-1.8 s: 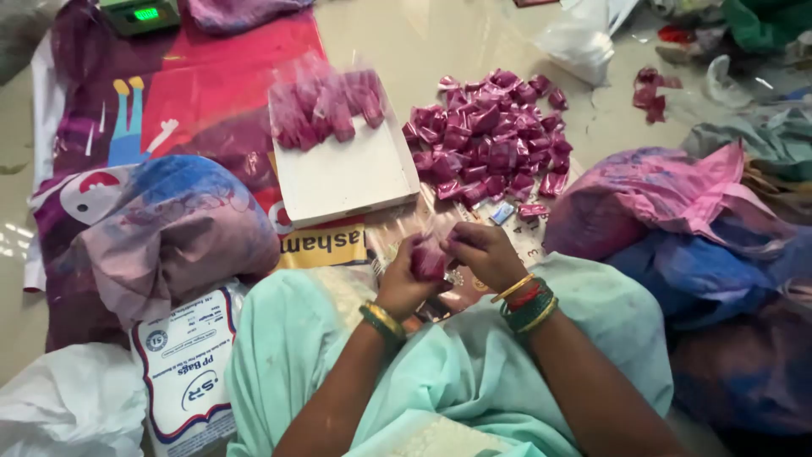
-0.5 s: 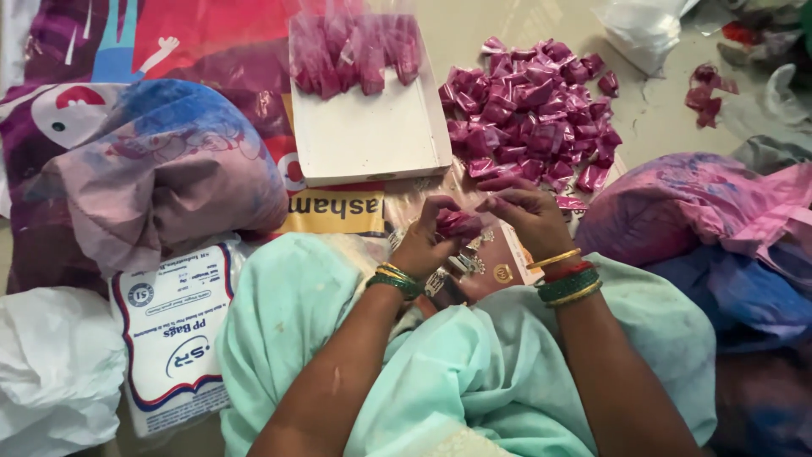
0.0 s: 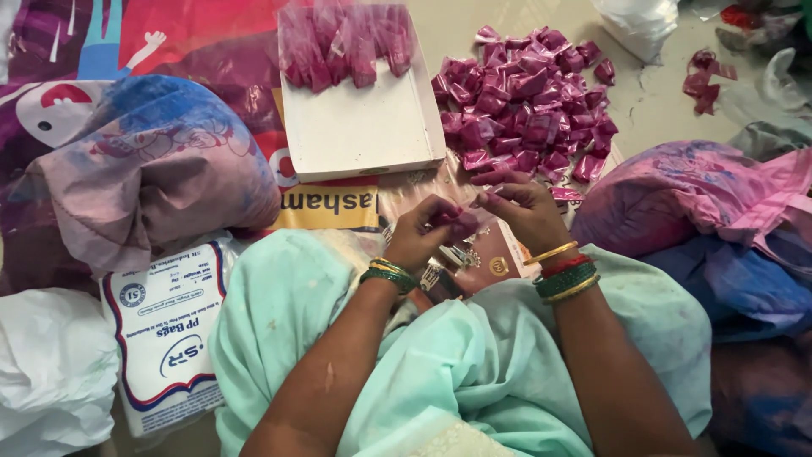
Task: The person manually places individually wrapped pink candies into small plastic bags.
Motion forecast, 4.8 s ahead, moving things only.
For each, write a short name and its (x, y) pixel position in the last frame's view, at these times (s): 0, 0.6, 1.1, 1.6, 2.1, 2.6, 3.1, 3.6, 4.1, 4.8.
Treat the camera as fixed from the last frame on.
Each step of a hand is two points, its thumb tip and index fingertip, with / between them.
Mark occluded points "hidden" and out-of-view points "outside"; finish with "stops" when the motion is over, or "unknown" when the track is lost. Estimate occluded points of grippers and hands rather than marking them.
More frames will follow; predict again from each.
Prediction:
small clear plastic bag with pink contents: (461, 221) (448, 212) (437, 213) (458, 228) (457, 223) (462, 219) (460, 220) (461, 222) (453, 216) (458, 221)
left hand: (455, 227)/(456, 215) (433, 203)/(431, 201) (420, 197)/(423, 196) (479, 267)/(449, 195) (465, 237)/(463, 211) (463, 233)/(451, 199) (459, 225)/(456, 207) (459, 225)/(456, 212) (453, 220)/(453, 210) (448, 214)/(450, 207)
right hand: (485, 198)/(476, 200) (494, 186)/(486, 179) (475, 218)/(476, 210) (474, 206)/(474, 207) (488, 215)/(483, 210) (492, 219)/(487, 210) (495, 205)/(487, 209) (492, 210)/(479, 207) (485, 211)/(480, 204) (480, 211)/(483, 203)

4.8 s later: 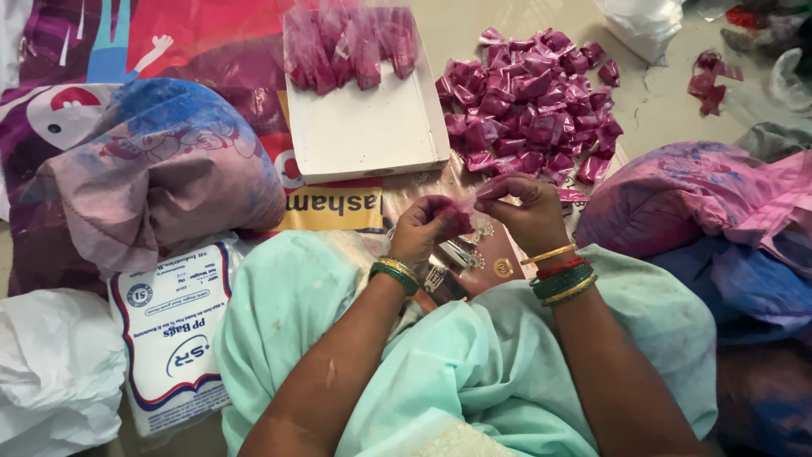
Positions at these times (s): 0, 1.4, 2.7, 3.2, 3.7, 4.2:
small clear plastic bag with pink contents: (458, 217) (444, 223) (445, 231) stops
left hand: (449, 210)/(451, 204) (444, 215)/(442, 214) (441, 217)/(440, 213) (432, 206)/(437, 207) (436, 206)/(440, 210) (444, 214)/(447, 218)
right hand: (480, 207)/(483, 199) (479, 211)/(480, 213) (472, 204)/(473, 201) (485, 201)/(470, 193) (466, 230)/(459, 213) (469, 250)/(461, 240)

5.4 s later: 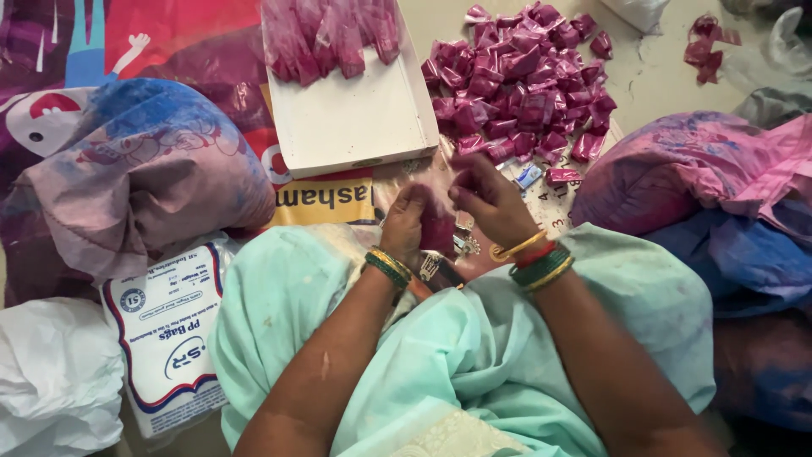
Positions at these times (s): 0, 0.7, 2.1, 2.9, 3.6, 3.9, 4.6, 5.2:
small clear plastic bag with pink contents: (436, 225) (425, 212) (439, 233) (425, 217) (435, 224) (439, 226) (447, 225) (443, 204)
left hand: (420, 190)/(425, 191) (390, 178)/(412, 187) (451, 210)/(450, 207) (411, 179)/(413, 183) (418, 186)/(426, 189) (421, 190)/(429, 187) (438, 197)/(438, 197) (439, 201)/(423, 183)
right hand: (450, 194)/(450, 175) (429, 239)/(452, 198) (465, 223)/(467, 212) (435, 217)/(445, 201) (441, 208)/(445, 201) (445, 203)/(443, 202) (456, 191)/(457, 188) (467, 188)/(469, 183)

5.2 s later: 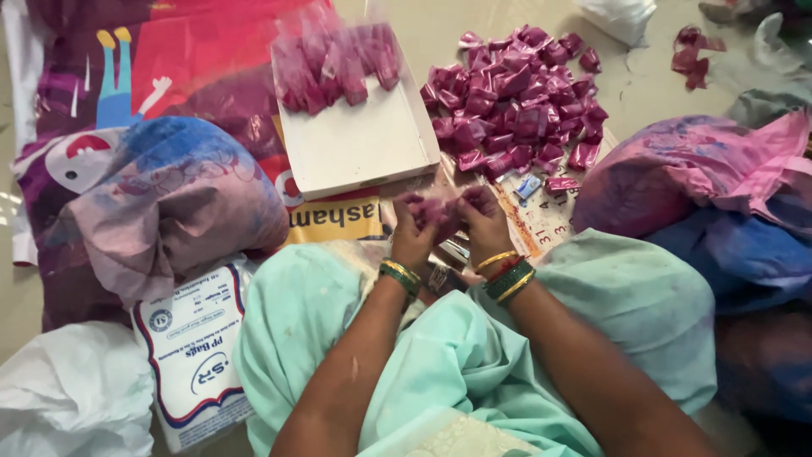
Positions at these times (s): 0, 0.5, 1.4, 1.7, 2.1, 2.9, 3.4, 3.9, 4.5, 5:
small clear plastic bag with pink contents: (441, 217) (437, 218) (436, 233) (434, 232) (431, 233) (432, 233) (442, 241) (435, 231) (434, 223) (440, 230)
left hand: (437, 215)/(421, 199) (430, 213)/(426, 211) (431, 211)/(432, 210) (429, 210)/(431, 208) (429, 209)/(431, 209) (432, 209)/(434, 211) (448, 222)/(450, 215) (423, 204)/(427, 203) (412, 206)/(417, 205) (420, 210)/(422, 208)
right hand: (463, 200)/(465, 196) (474, 190)/(467, 189) (467, 214)/(471, 194) (473, 211)/(478, 202) (475, 214)/(473, 203) (471, 220)/(472, 204) (477, 245)/(466, 248) (452, 218)/(447, 191) (435, 231)/(453, 209) (463, 211)/(476, 180)

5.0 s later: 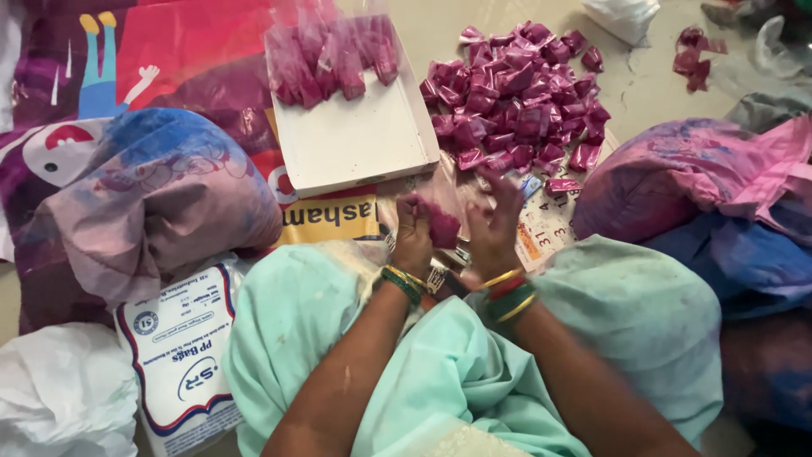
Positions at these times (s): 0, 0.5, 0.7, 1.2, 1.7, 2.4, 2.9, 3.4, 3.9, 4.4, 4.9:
small clear plastic bag with pink contents: (443, 226) (445, 239) (446, 242) (440, 216) (435, 220) (439, 228) (434, 231) (436, 231) (432, 244) (439, 248) (439, 246)
left hand: (423, 205)/(425, 203) (438, 209)/(441, 209) (443, 213)/(444, 210) (419, 195)/(422, 197) (429, 205)/(429, 204) (432, 209)/(436, 206) (428, 212)/(422, 209) (425, 209)/(425, 206) (428, 214)/(424, 210) (433, 217)/(429, 213) (434, 215)/(432, 210)
right hand: (468, 207)/(483, 177) (474, 231)/(472, 214) (470, 234)/(475, 219) (441, 226)/(462, 203) (446, 222)/(451, 212) (454, 216)/(456, 212) (450, 220)/(452, 217) (448, 221)/(453, 209) (445, 222)/(447, 212) (448, 217)/(449, 209) (452, 219)/(446, 216)

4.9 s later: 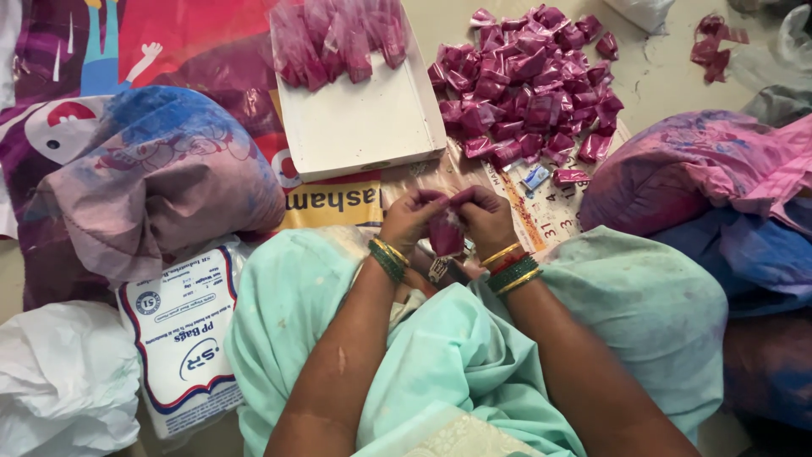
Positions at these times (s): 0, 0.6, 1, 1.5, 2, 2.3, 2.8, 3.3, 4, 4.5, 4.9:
small clear plastic bag with pink contents: (445, 232) (438, 228) (440, 226) (474, 193) (461, 194) (543, 82) (481, 252) (453, 204) (449, 205) (490, 164) (489, 150)
left hand: (441, 201)/(439, 196) (439, 202)/(437, 196) (440, 207)/(436, 201) (451, 220)/(448, 189) (460, 197)/(462, 174) (392, 168)/(411, 175) (425, 186)/(426, 186) (452, 199)/(454, 188) (442, 186)/(449, 188) (428, 180)/(430, 190) (427, 182)/(432, 192)
right hand: (459, 205)/(453, 202) (449, 208)/(450, 197) (450, 209)/(451, 203) (478, 180)/(474, 175) (482, 185)/(478, 176) (542, 127)/(542, 120) (491, 190)/(485, 188) (461, 185)/(462, 180) (454, 185)/(458, 178) (501, 166)/(494, 155) (501, 161)/(496, 161)

